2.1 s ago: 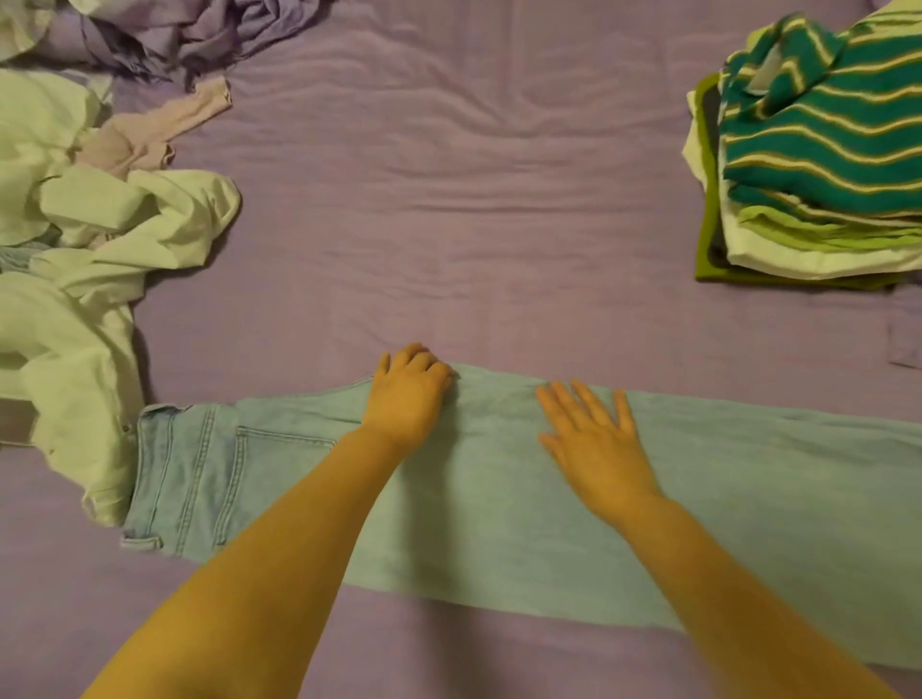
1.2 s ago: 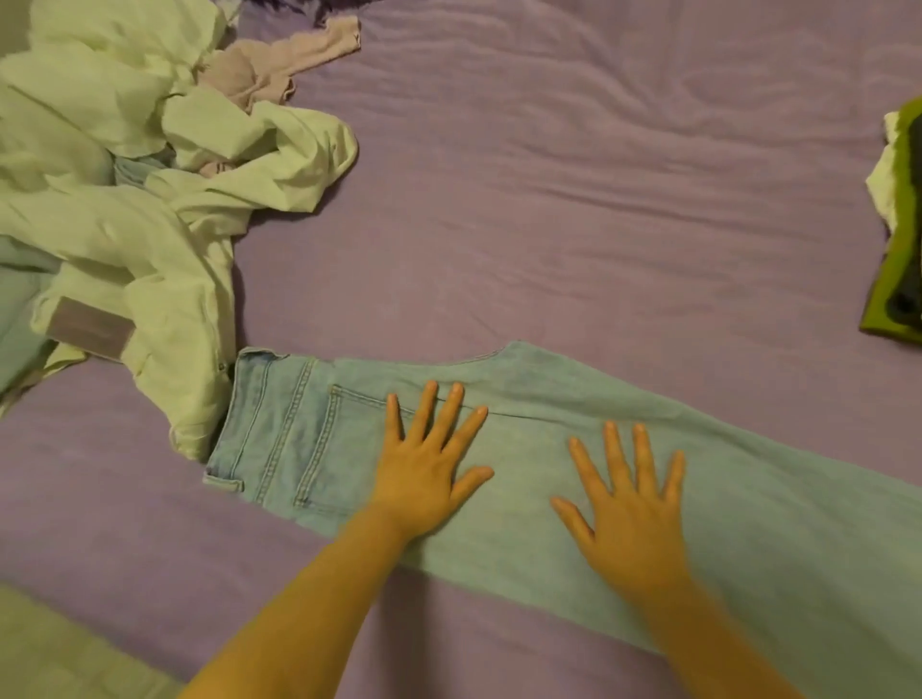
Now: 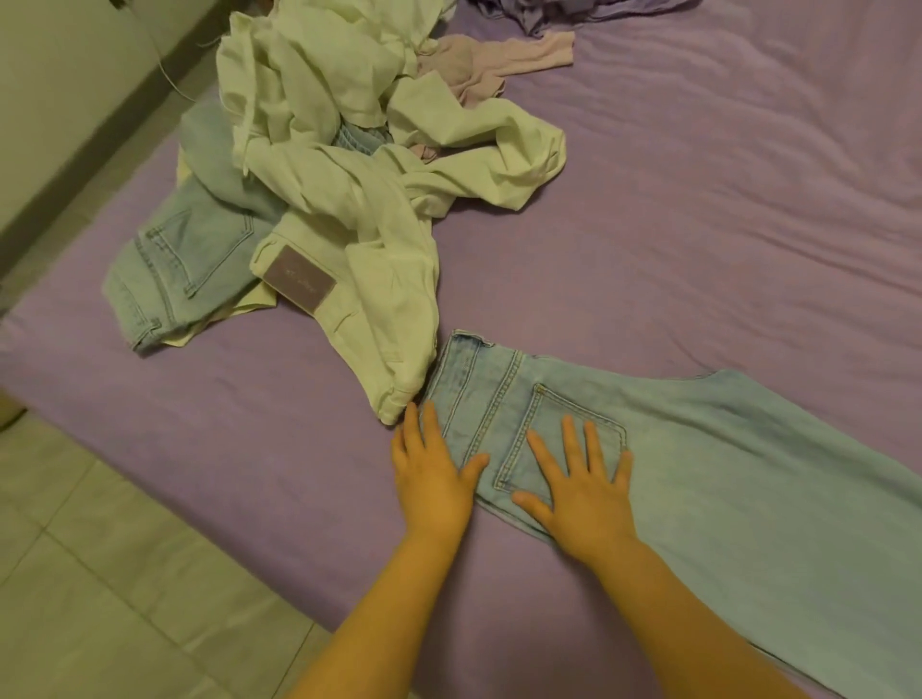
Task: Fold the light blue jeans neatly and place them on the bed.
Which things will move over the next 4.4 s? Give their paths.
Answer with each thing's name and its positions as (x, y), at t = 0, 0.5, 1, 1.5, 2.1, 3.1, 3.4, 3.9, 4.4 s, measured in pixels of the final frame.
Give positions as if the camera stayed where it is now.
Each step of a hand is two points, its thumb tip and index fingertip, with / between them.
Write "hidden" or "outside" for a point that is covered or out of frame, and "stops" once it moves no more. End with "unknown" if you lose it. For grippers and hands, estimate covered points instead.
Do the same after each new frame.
light blue jeans with colorful patch: (749, 519) (751, 518) (891, 586) outside outside outside outside outside outside
left hand: (488, 447)/(426, 396) (499, 427)/(425, 404) (900, 627)/(911, 567) (853, 595)/(833, 524) (871, 602)/(822, 523) (862, 552)/(799, 467) (856, 556)/(818, 486) (799, 519)/(810, 470) (782, 432)/(747, 353)
right hand: (518, 489)/(540, 426) (549, 484)/(573, 425) (797, 472)/(850, 397) outside outside outside outside (847, 590)/(864, 551) (692, 551)/(718, 515)

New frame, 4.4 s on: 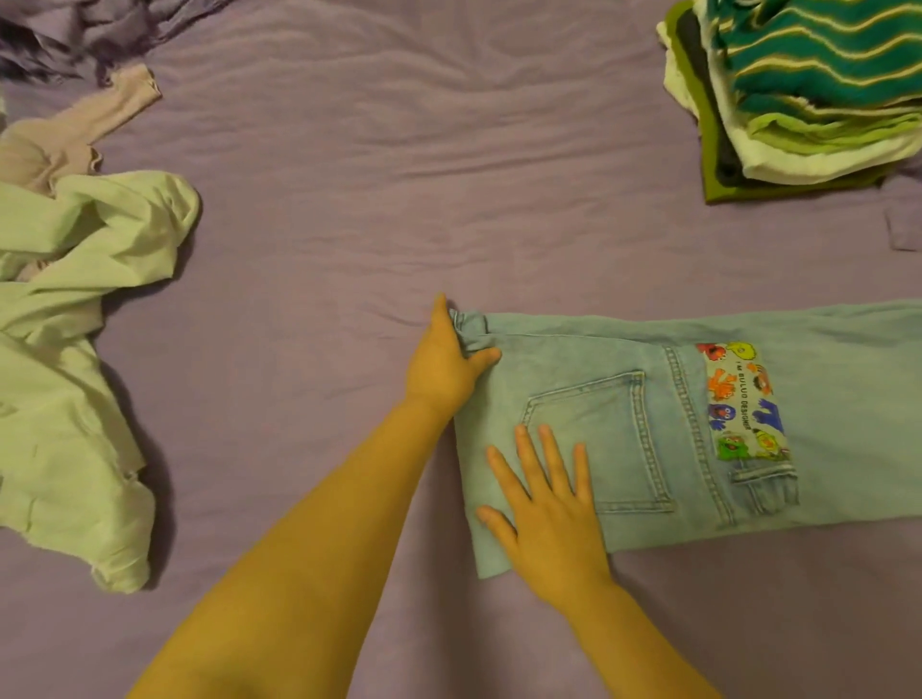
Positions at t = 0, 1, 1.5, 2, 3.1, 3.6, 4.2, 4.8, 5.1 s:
light blue jeans with colorful patch: (735, 425) outside outside outside outside outside outside hidden hidden
left hand: (498, 346)/(441, 291) outside outside outside outside outside (876, 585)/(796, 519) outside outside
right hand: (482, 505)/(498, 450) outside outside outside outside outside outside/(921, 462) outside outside

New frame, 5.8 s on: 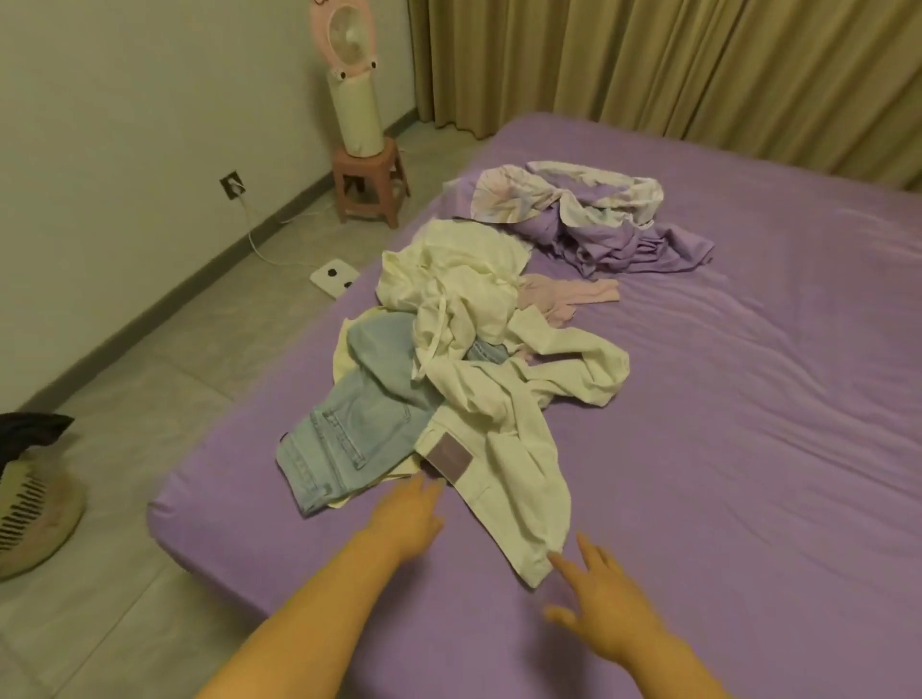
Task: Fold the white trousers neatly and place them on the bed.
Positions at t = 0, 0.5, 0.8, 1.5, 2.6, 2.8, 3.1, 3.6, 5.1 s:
white trousers: (504, 432) (504, 432) (516, 438) (809, 521) outside (884, 504) (896, 466) outside outside
left hand: (444, 511)/(441, 470) (437, 449)/(439, 417) (467, 443)/(466, 417) (847, 415)/(888, 402) outside/(903, 270) (900, 204)/(857, 231) (878, 146)/(834, 180) unknown
right hand: (545, 602)/(548, 541) (522, 523)/(541, 484) (534, 510)/(553, 513) outside outside outside outside unknown

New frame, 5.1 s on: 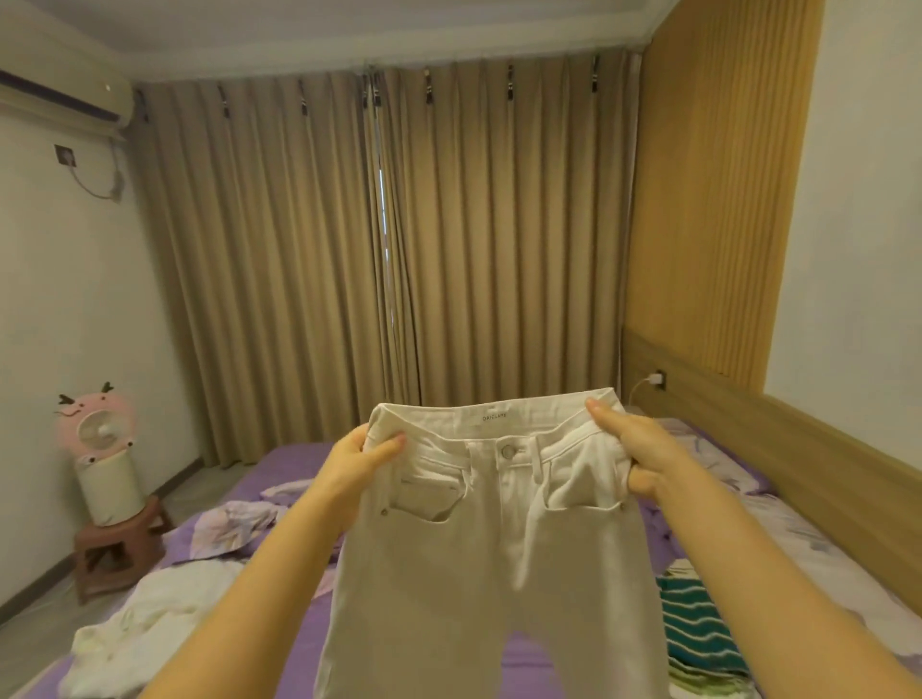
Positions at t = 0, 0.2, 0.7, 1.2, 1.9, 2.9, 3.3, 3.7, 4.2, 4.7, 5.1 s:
white trousers: (501, 569) (494, 633) outside outside outside outside outside outside outside outside outside
left hand: (406, 438)/(407, 435) (418, 493)/(424, 492) outside/(452, 683) outside outside (456, 611)/(426, 587) (361, 512)/(328, 512) (360, 609)/(360, 643) outside outside outside
right hand: (578, 406)/(574, 422) (547, 469)/(539, 481) (469, 675)/(468, 643) outside outside (427, 678)/(435, 642) (468, 664)/(467, 664) (513, 618)/(522, 632) outside outside outside

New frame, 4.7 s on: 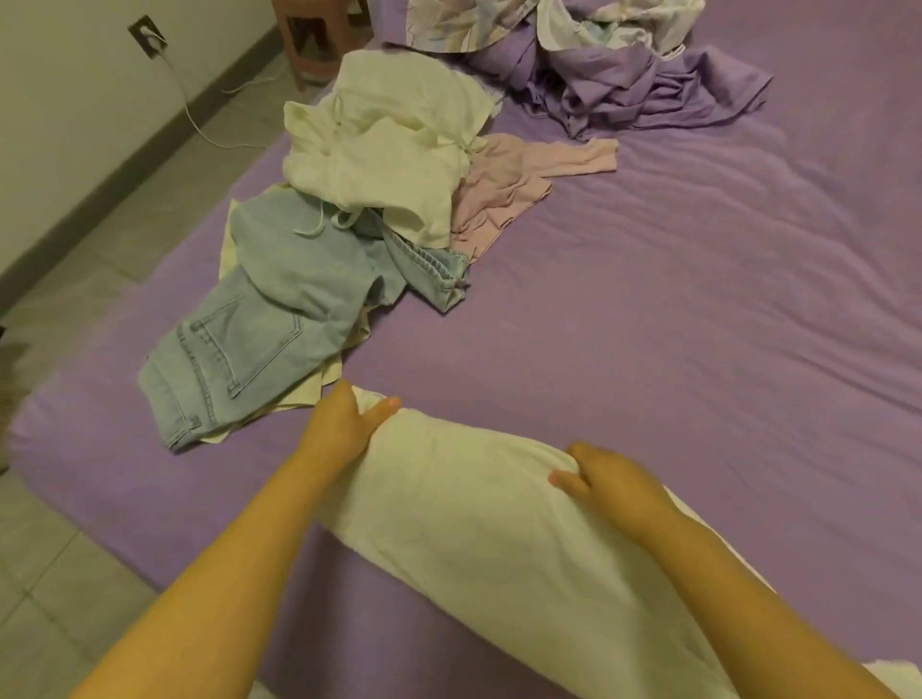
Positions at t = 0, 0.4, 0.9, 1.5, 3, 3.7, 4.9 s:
white trousers: (576, 562) (582, 581) (625, 600) (625, 600) (625, 600) (613, 566) (658, 602)
left hand: (394, 395)/(354, 392) (469, 432)/(466, 392) (517, 507)/(503, 446) (604, 577)/(597, 515) (595, 552)/(571, 479) outside/(909, 668) (665, 542)/(669, 530)
right hand: (548, 466)/(568, 470) (548, 457)/(566, 460) (577, 496)/(594, 466) (679, 553)/(677, 534) (642, 529)/(651, 499) outside (770, 593)/(757, 495)

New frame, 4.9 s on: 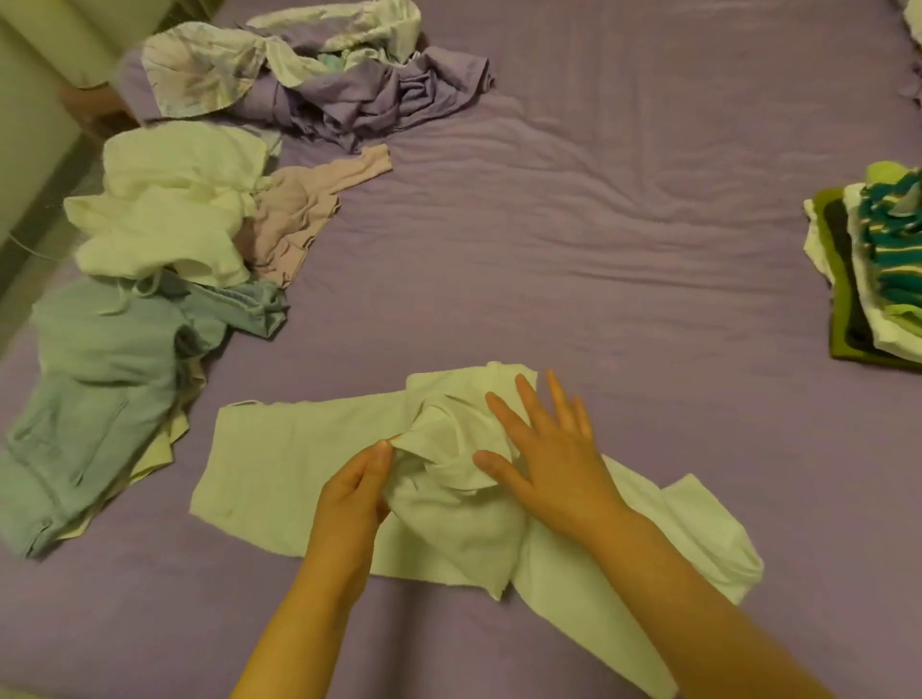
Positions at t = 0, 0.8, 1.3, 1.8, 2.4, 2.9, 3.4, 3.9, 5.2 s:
white trousers: (475, 504) (461, 511) (469, 508) (481, 500) (548, 492) (580, 500) (568, 499) (540, 505) (540, 505)
left hand: (389, 443)/(416, 436) (495, 455)/(510, 431) (621, 452)/(611, 437) (691, 475)/(678, 425) (701, 456)/(683, 440) outside (875, 468)/(853, 454) (812, 537)/(783, 490) (634, 578)/(623, 520)
right hand: (483, 451)/(490, 386) (618, 499)/(622, 458) (667, 493)/(690, 483) (753, 461)/(740, 436) (879, 498)/(883, 489) (912, 530)/(896, 499) (896, 573)/outside (894, 605)/outside (740, 604)/(775, 555)

